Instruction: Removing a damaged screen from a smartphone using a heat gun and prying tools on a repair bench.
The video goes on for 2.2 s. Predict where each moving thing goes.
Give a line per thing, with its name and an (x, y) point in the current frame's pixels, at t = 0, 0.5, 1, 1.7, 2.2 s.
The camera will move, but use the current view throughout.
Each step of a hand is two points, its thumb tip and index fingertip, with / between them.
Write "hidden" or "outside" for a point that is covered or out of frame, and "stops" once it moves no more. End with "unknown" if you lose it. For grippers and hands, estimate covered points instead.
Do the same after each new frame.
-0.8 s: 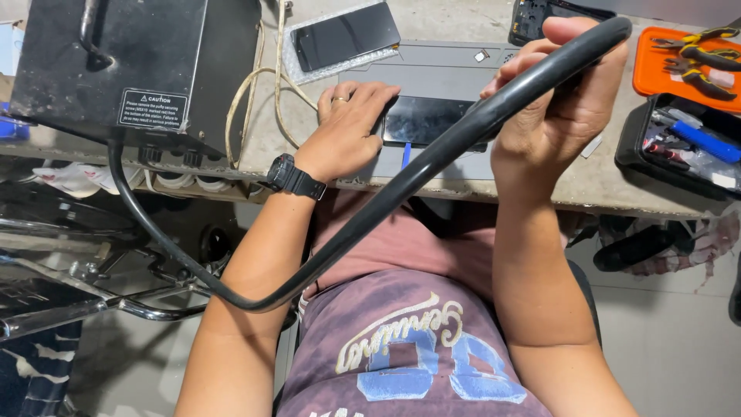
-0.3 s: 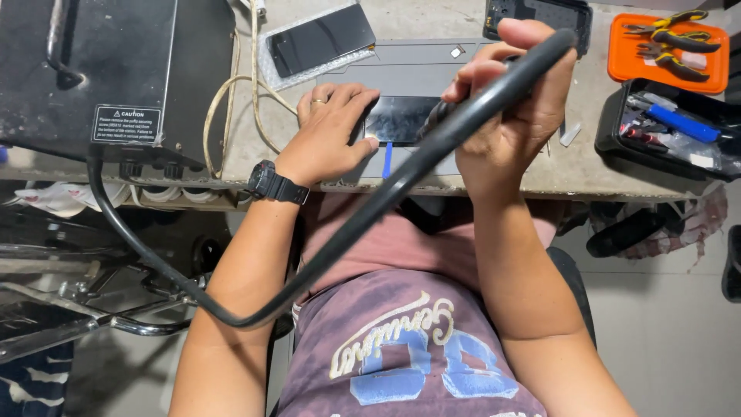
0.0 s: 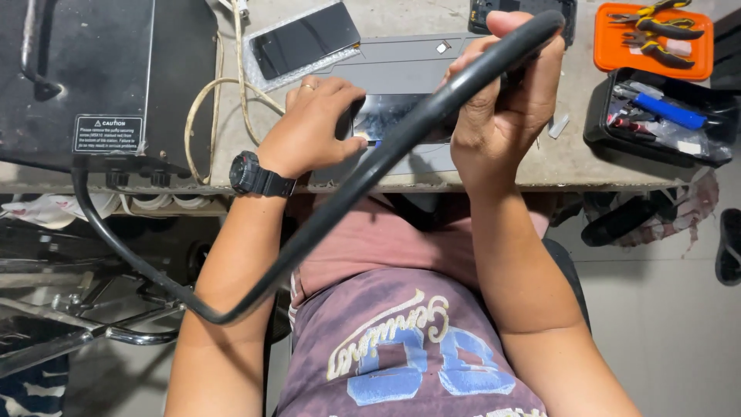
black heat gun wand with hose: (486, 83) (518, 77) (531, 76) (531, 84) (534, 89)
black smartphone with damaged screen: (396, 118) (410, 119) stops
left hand: (362, 141)/(363, 99) (394, 128)/(386, 120) (381, 136)/(381, 112) (376, 130)/(398, 110) (392, 142)/(427, 90)
right hand: (491, 61)/(495, 28) (525, 44)/(536, 24) (546, 34)/(551, 20) (544, 42)/(555, 24) (551, 50)/(554, 33)

